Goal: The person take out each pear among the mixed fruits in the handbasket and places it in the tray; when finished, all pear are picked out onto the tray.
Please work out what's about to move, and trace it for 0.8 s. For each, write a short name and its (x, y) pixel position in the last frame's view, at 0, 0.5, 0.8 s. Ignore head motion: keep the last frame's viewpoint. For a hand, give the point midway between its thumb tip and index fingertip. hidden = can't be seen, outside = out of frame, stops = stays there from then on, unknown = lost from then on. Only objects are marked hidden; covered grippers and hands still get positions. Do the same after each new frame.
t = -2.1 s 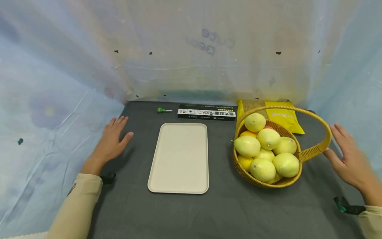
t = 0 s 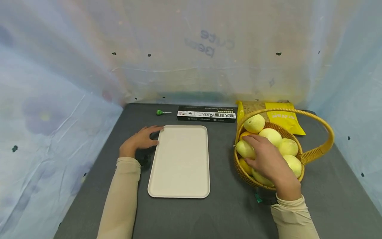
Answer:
pale green pear: (247, 149) (245, 144) (228, 136)
right hand: (242, 149) (241, 145) (226, 137)

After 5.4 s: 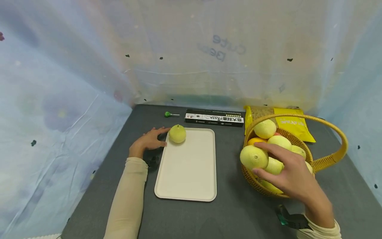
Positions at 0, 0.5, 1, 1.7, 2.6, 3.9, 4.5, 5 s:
pale green pear: (254, 157) (217, 137) (201, 130) (197, 134) stops
pale green pear: (308, 168) (308, 168) (308, 168) (308, 168) (308, 168) (296, 170) (286, 166) (248, 148)
right hand: (252, 159) (215, 137) (199, 129) (195, 131) (203, 136) (289, 173) (282, 167) (245, 148)

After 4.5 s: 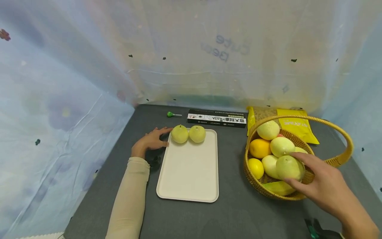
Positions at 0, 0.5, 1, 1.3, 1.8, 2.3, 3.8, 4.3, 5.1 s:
pale green pear: (290, 168) (251, 150) (210, 144) (191, 142) (178, 146) (177, 152) stops
right hand: (285, 168) (248, 149) (206, 144) (187, 141) (174, 146) (172, 151) (275, 160) (285, 146) (274, 148)

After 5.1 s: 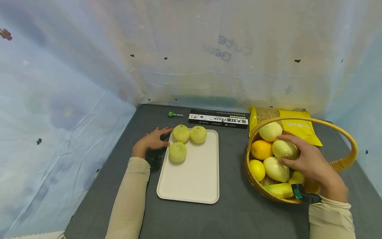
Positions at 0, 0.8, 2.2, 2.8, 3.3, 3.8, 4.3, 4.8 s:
pale green pear: (285, 150) (284, 150) (229, 144) (201, 146) (196, 153) stops
right hand: (276, 149) (278, 148) (226, 142) (198, 145) (192, 152) (194, 149) (247, 149) (278, 135)

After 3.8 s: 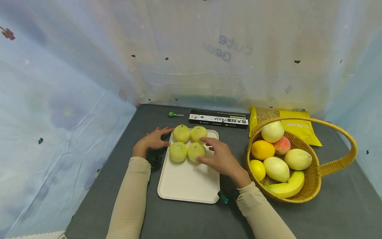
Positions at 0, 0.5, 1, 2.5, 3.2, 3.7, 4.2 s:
pale green pear: (273, 131) (273, 131) (273, 131) (272, 132) (272, 155) (235, 165) (195, 170)
right hand: (195, 149) (247, 149) (279, 135) (272, 129) (270, 154) (233, 165) (191, 170)

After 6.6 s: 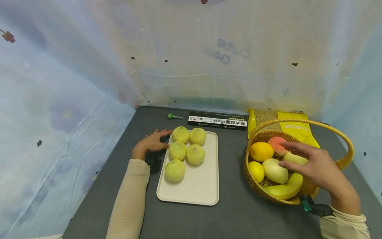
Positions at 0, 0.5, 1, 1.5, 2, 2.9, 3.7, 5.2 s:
pale green pear: (295, 160) (293, 160) (290, 162) (292, 158) (280, 160) (208, 170) (195, 171) (195, 170)
right hand: (278, 155) (289, 158) (288, 162) (288, 157) (277, 159) (205, 170) (192, 172) (267, 173)

